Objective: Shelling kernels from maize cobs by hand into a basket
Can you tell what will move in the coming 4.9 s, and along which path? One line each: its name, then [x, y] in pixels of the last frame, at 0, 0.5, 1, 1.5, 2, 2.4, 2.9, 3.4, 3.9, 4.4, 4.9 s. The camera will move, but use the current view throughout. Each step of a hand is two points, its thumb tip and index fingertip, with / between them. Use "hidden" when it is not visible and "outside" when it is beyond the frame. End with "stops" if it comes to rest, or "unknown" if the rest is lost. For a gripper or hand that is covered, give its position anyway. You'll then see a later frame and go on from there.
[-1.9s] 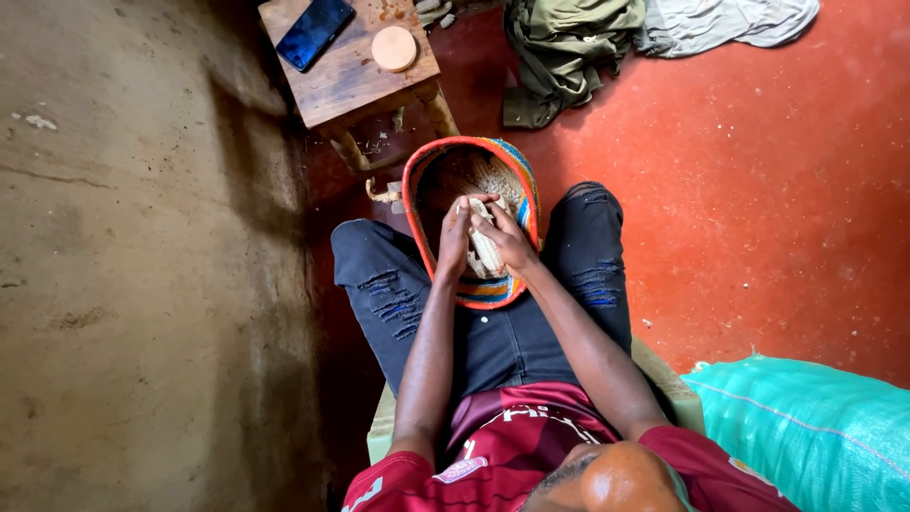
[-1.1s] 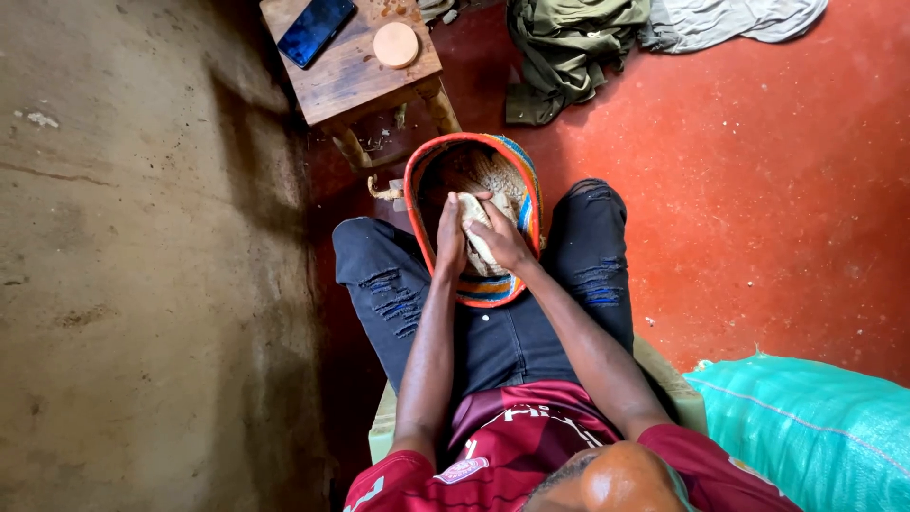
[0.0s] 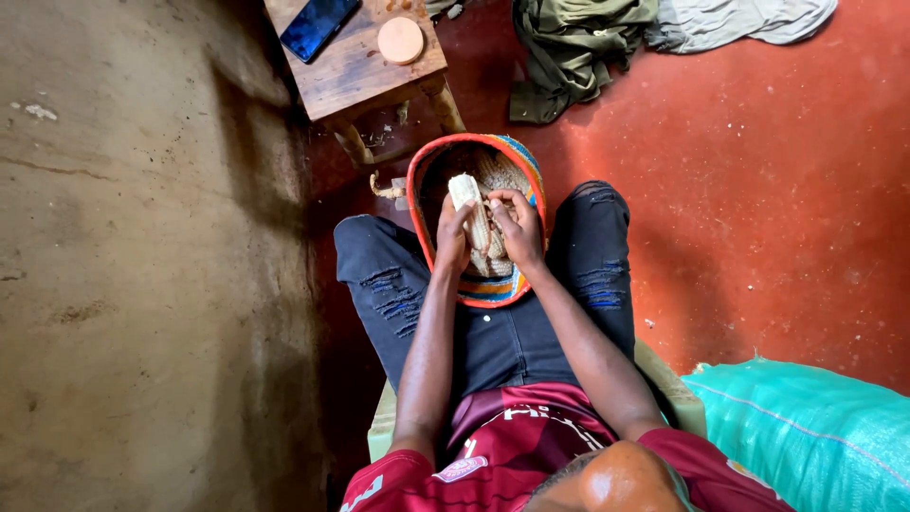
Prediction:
white maize cob: [471, 210] [469, 209] [466, 211] [464, 210] [460, 218] [460, 222] [461, 222] [470, 224] [489, 230] [479, 220] [479, 223]
left hand: [470, 197]/[463, 186] [468, 198]/[459, 185] [462, 201]/[457, 186] [463, 197]/[454, 184] [460, 197]/[451, 189] [465, 199]/[451, 192] [466, 191]/[467, 187] [450, 193]/[467, 189] [470, 197]/[487, 177] [454, 189]/[466, 179] [456, 193]/[474, 185]
right hand: [495, 200]/[493, 193] [482, 206]/[484, 198] [479, 210]/[480, 204] [478, 209]/[475, 204] [473, 213]/[472, 210] [472, 215]/[472, 211] [468, 210]/[465, 200] [475, 197]/[464, 216] [475, 225]/[472, 213] [458, 215]/[462, 193] [461, 216]/[464, 195]

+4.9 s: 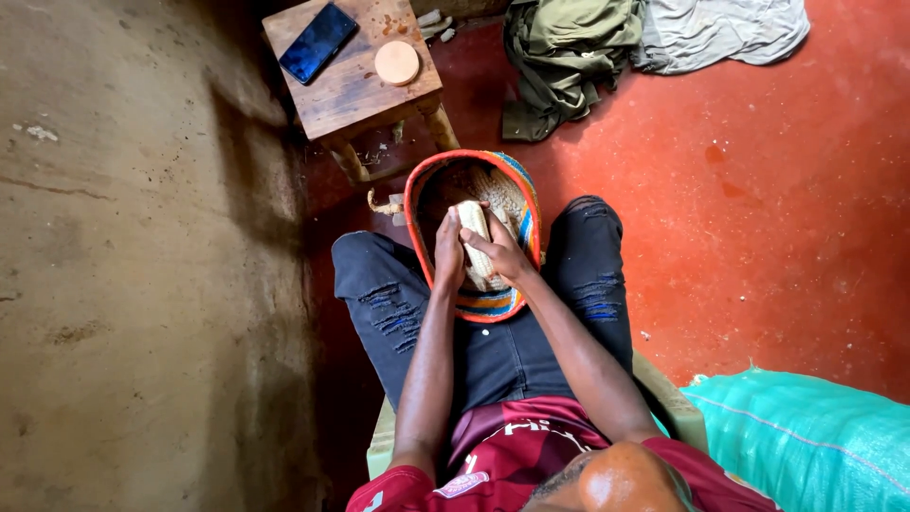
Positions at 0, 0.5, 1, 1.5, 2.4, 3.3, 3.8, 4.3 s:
white maize cob: [476, 238] [481, 241] [484, 244] [485, 242] [474, 227] [470, 220] [468, 222] [458, 223]
left hand: [454, 208]/[471, 200] [463, 205]/[483, 199] [468, 211]/[483, 205] [460, 207]/[471, 200] [476, 217]/[473, 208] [465, 217]/[460, 196] [466, 213]/[460, 199] [443, 201]/[446, 192]
right hand: [459, 231]/[461, 209] [459, 229]/[459, 209] [459, 236]/[460, 210] [464, 227]/[469, 225] [487, 198]/[477, 209] [488, 208]/[492, 230] [484, 209]/[489, 232] [466, 219]/[470, 204]

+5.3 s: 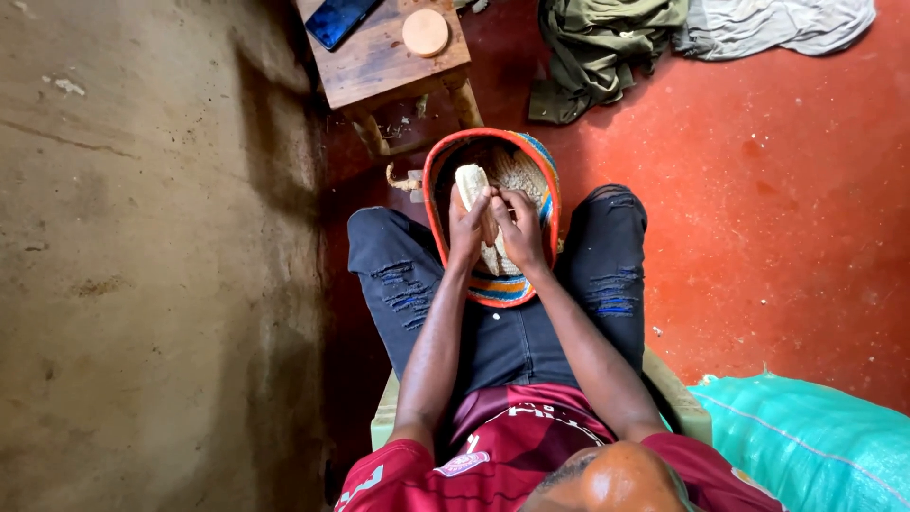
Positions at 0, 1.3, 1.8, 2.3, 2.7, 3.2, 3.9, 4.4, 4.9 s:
white maize cob: [478, 201] [506, 220] [506, 224] [498, 214] [496, 206] [502, 206] [496, 192] [487, 198] [472, 203]
left hand: [486, 187]/[476, 177] [497, 186]/[517, 198] [491, 192]/[505, 181] [484, 193]/[492, 181] [485, 190]/[487, 177] [482, 188]/[491, 176] [499, 197]/[486, 172] [488, 193]/[480, 172] [483, 191]/[474, 184]
right hand: [497, 195]/[493, 197] [489, 216]/[494, 209] [487, 214]/[493, 214] [487, 204]/[488, 196] [497, 195]/[491, 197] [492, 195]/[493, 185] [508, 181]/[497, 186] [498, 201]/[502, 185] [508, 200]/[509, 189]

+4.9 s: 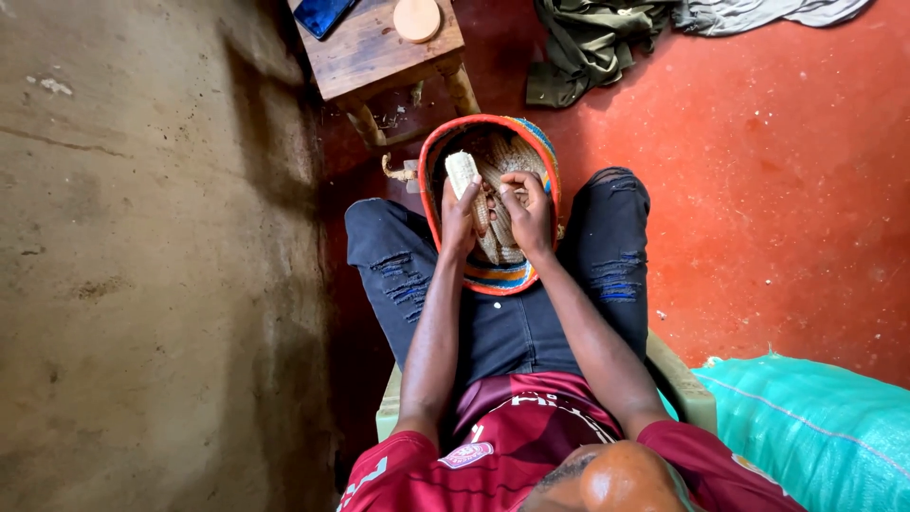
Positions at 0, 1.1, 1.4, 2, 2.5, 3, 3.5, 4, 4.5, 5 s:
left hand: [478, 178]/[468, 171] [469, 171]/[465, 164] [451, 166]/[462, 162] [464, 172]/[466, 163] [468, 173]/[471, 156] [470, 174]/[473, 152] [467, 169]/[470, 149] [466, 171]/[471, 152] [478, 185]/[479, 163] [447, 175]/[458, 173]
right hand: [504, 186]/[504, 175] [496, 172]/[495, 187] [477, 185]/[476, 180] [467, 200]/[468, 178] [472, 197]/[472, 179] [476, 197]/[479, 176] [472, 199]/[472, 178] [471, 200]/[478, 178] [482, 188]/[479, 193] [473, 202]/[474, 211]

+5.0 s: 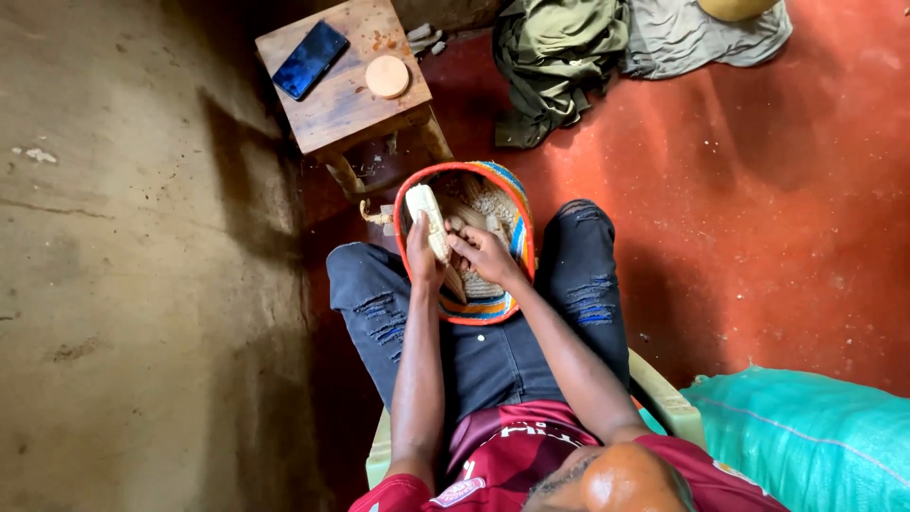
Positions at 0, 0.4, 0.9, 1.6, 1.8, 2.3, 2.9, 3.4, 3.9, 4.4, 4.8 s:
white maize cob: [429, 223] [436, 219] [451, 223] [449, 230] [441, 224] [468, 233] [475, 228] [470, 230] [478, 215] [468, 222] [465, 219]
left hand: [423, 216]/[433, 214] [451, 219]/[438, 208] [463, 228]/[454, 211] [460, 220]/[451, 215] [458, 225]/[437, 210] [463, 226]/[470, 224] [463, 221]/[461, 203] [451, 218]/[451, 206] [466, 221]/[468, 205] [477, 225]/[474, 208] [472, 225]/[467, 207]
right hand: [449, 239]/[452, 247] [464, 223]/[466, 225] [470, 221]/[471, 220] [470, 221]/[467, 223] [466, 224]/[464, 223] [459, 249]/[459, 229] [460, 245]/[466, 229] [457, 244]/[464, 228] [473, 216]/[473, 219] [476, 207]/[473, 198] [477, 216]/[473, 204]

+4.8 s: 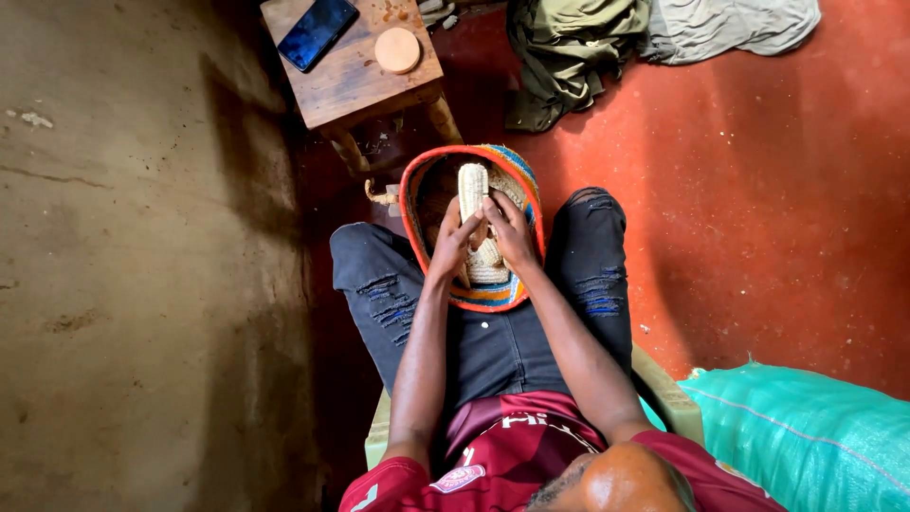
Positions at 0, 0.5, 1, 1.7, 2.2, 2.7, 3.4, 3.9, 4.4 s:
white maize cob: [473, 203] [470, 200] [469, 202] [471, 206] [472, 203] [469, 204] [451, 214] stops
left hand: [480, 210]/[475, 191] [472, 208]/[467, 191] [481, 211]/[465, 191] [485, 215]/[472, 197] [486, 218]/[470, 189] [481, 210]/[466, 195] [457, 196]/[455, 186] [453, 200]/[448, 189] [457, 202]/[446, 190]
right hand: [486, 200]/[482, 188] [497, 189]/[475, 189] [495, 186]/[474, 196] [498, 190]/[483, 198] [492, 191]/[482, 202] [490, 194]/[483, 207] [460, 228]/[468, 209] [476, 213]/[464, 209] [467, 218]/[461, 214]

